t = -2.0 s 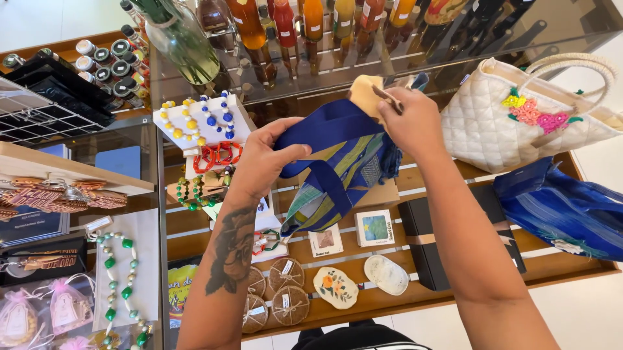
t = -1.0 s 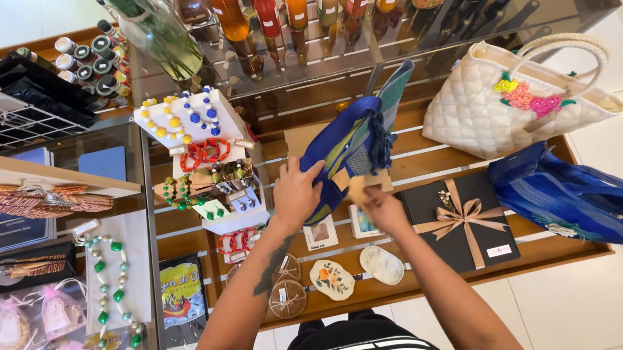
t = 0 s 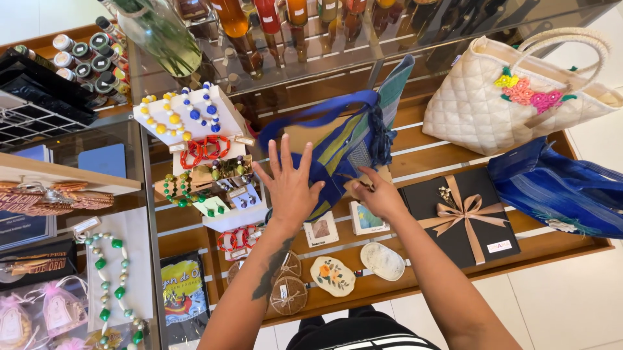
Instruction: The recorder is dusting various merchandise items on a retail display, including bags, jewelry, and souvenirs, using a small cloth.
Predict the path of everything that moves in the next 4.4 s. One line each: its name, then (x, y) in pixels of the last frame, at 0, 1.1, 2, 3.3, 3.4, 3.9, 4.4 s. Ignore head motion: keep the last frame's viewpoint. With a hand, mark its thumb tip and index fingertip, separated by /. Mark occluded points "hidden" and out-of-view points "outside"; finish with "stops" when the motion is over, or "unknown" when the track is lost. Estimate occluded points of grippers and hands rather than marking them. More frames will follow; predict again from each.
tan cloth with brown spots: (356, 187) (384, 165) (331, 199) (317, 170) (291, 193) (287, 215) (287, 254)
left hand: (321, 186)/(308, 145) (313, 180)/(307, 159) (296, 175)/(293, 169) (283, 203)/(272, 184) (279, 204)/(271, 186) (267, 210)/(257, 195) (267, 244)/(273, 237)
right hand: (354, 186)/(361, 168) (385, 173)/(389, 167) (334, 201)/(333, 185) (324, 182)/(320, 165) (314, 201)/(304, 182) (301, 224)/(289, 209) (293, 257)/(288, 251)

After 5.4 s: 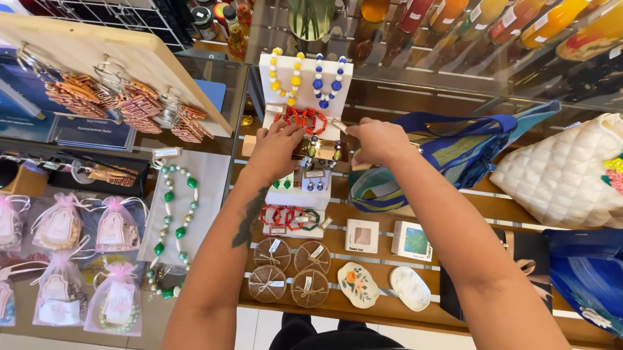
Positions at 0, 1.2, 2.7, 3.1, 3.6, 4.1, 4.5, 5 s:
tan cloth with brown spots: (358, 161) (351, 166) (358, 163) (357, 157) (287, 178) (278, 206) (268, 240) (261, 259)
wooden bar with beaded bracelets: (310, 151) (311, 151) (310, 147) (307, 148) (292, 150) stops
left hand: (291, 168)/(303, 130) (292, 159)/(306, 135) (295, 163)/(307, 135) (301, 166)/(305, 135) (271, 172)/(283, 156) (267, 199)/(270, 185) (261, 239)/(257, 220) (231, 263)/(237, 247)
right hand: (357, 164)/(347, 132) (346, 169)/(342, 141) (353, 167)/(351, 133) (351, 155)/(355, 125) (294, 189)/(293, 176) (285, 235)/(302, 196) (273, 274)/(288, 224) (269, 284)/(266, 258)

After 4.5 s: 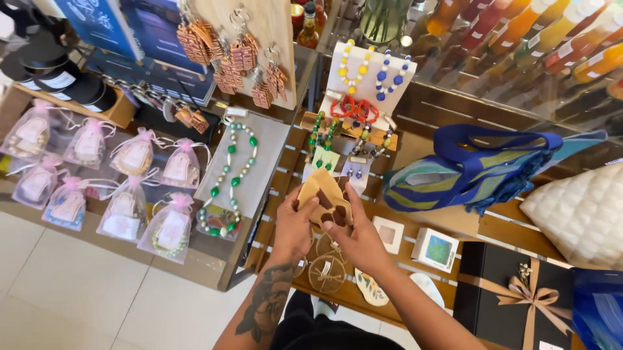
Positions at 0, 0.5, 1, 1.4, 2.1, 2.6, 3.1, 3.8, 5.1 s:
tan cloth with brown spots: (324, 197) (316, 211) (233, 221) (191, 211) (246, 185) (269, 154) (315, 100) (310, 71) (314, 71)
wooden keychain display board: (238, 51) (238, 51) (238, 51) (238, 51) (238, 51) (238, 51) (238, 51) (248, 33) (257, 37)
left hand: (316, 197)/(315, 181) (286, 211)/(293, 200) (214, 210)/(237, 201) (182, 200)/(202, 190) (222, 185)/(224, 170) (227, 163)/(223, 147) (247, 128)/(237, 109) (247, 105)/(225, 86) (240, 95)/(222, 71)
right hand: (327, 224)/(347, 185) (324, 230)/(324, 209) (231, 240)/(236, 216) (181, 233)/(189, 210) (256, 199)/(260, 185) (277, 168)/(288, 156) (302, 117)/(314, 101) (290, 100)/(301, 76) (299, 92)/(297, 76)

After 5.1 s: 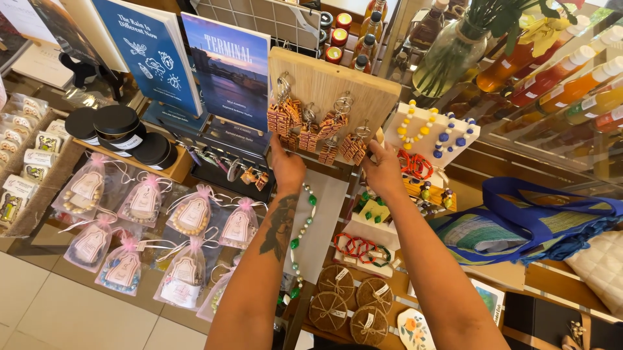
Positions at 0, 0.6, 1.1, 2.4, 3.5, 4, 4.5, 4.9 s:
tan cloth with brown spots: (379, 139) (379, 140) (379, 140) (343, 216) (329, 216) (325, 228) (250, 250) (214, 255)
left hand: (291, 155)/(274, 130) (292, 153)/(276, 130) (292, 152)/(275, 132) (319, 231)/(307, 203) (321, 267)/(312, 239) (319, 271)/(309, 241) (237, 288)/(232, 261) (209, 293)/(198, 263)
right hand: (361, 159)/(360, 143) (365, 160)/(361, 140) (366, 160)/(362, 143) (351, 232)/(355, 217) (342, 230)/(343, 210) (339, 238)/(335, 223) (250, 267)/(256, 243) (223, 272)/(226, 251)

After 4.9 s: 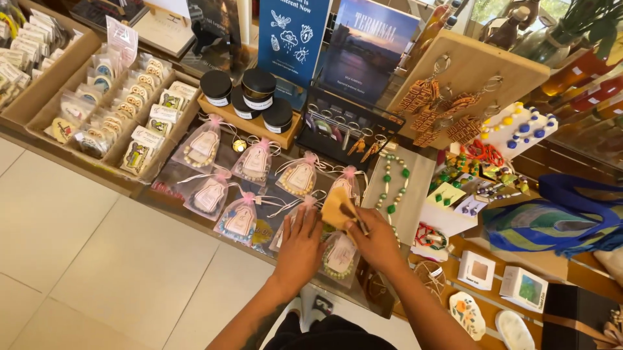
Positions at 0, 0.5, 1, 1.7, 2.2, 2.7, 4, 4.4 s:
tan cloth with brown spots: (339, 208) (335, 177) (365, 196) (304, 165) (285, 133) (264, 156) (237, 149) (239, 146)
pink organza bracelet pouch: (254, 162) (254, 162) (254, 162) (254, 162) (258, 154) (262, 155) (268, 153) (260, 155)
left hand: (325, 242)/(319, 214) (326, 234)/(306, 203) (343, 240)/(316, 206) (235, 161)/(222, 136) (246, 132)/(250, 114) (247, 135)/(251, 116) (245, 155)/(250, 149) (244, 156)/(254, 148)
right hand: (348, 224)/(348, 207) (350, 192)/(352, 178) (372, 199)/(364, 195) (307, 165)/(306, 165) (293, 141)/(296, 127) (274, 164)/(270, 152) (245, 168)/(244, 149) (249, 163)/(248, 144)

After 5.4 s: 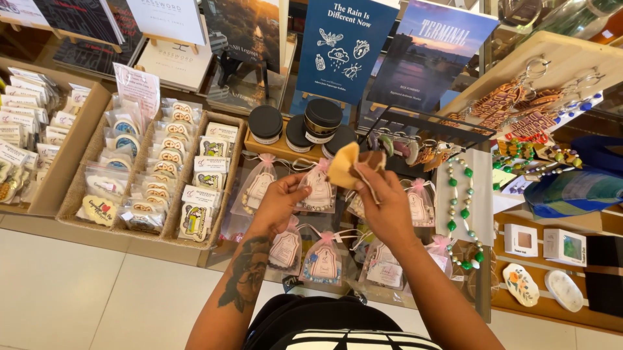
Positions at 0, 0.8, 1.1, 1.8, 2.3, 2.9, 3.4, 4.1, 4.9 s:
tan cloth with brown spots: (350, 166) (366, 177) (378, 177) (418, 185) (416, 191) (408, 192) (395, 190) (408, 183) (355, 193)
pink organza pouch with cream beads: (358, 203) (358, 203) (358, 203) (388, 199) (393, 194) (386, 188) (375, 182) (382, 191) (385, 180)
left hand: (309, 190)/(312, 176) (316, 186)/(313, 171) (315, 190)/(312, 172) (363, 210)/(380, 191) (377, 202)/(373, 187) (367, 195)/(364, 185) (371, 197)/(367, 188) (371, 199)/(366, 184) (324, 202)/(321, 180)
right hand: (357, 185)/(356, 166) (378, 191)/(379, 175) (389, 191)/(391, 177) (429, 198)/(431, 185) (430, 202)/(423, 189) (421, 203)/(418, 190) (410, 201)/(404, 186) (421, 194)/(420, 181) (372, 209)/(362, 190)

